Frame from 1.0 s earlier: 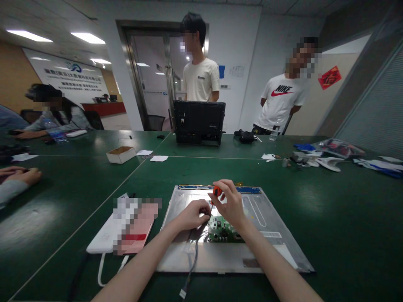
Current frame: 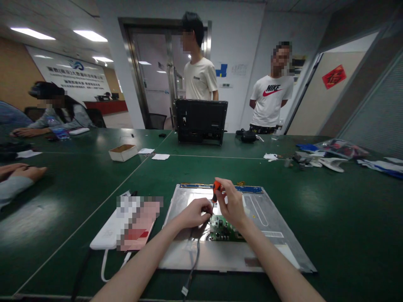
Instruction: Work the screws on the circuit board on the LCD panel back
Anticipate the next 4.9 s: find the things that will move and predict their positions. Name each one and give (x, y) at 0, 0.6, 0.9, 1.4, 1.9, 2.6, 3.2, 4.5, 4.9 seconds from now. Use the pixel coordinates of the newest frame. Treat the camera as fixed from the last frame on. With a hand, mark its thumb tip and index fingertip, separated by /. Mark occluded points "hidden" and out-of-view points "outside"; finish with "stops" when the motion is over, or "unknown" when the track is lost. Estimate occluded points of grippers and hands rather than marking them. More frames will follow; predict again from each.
right hand: (218, 192)/(215, 181) (219, 194)/(216, 182) (213, 196)/(218, 184) (220, 194)/(216, 181) (215, 193)/(214, 181) (218, 193)/(217, 180) (214, 194)/(215, 182) (212, 184)/(218, 185) (210, 188)/(216, 191)

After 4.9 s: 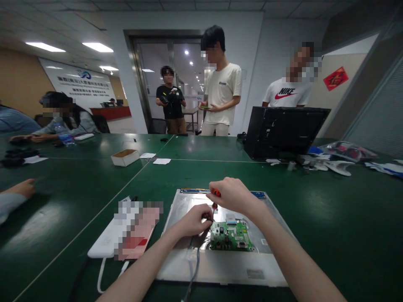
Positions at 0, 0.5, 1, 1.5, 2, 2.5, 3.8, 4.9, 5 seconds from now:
right hand: (209, 194)/(216, 196) (208, 199)/(217, 200) (216, 201)/(216, 195) (215, 199)/(213, 193) (216, 197)/(215, 192) (216, 197)/(215, 193) (214, 200)/(214, 195) (216, 202)/(214, 197) (212, 203)/(212, 196)

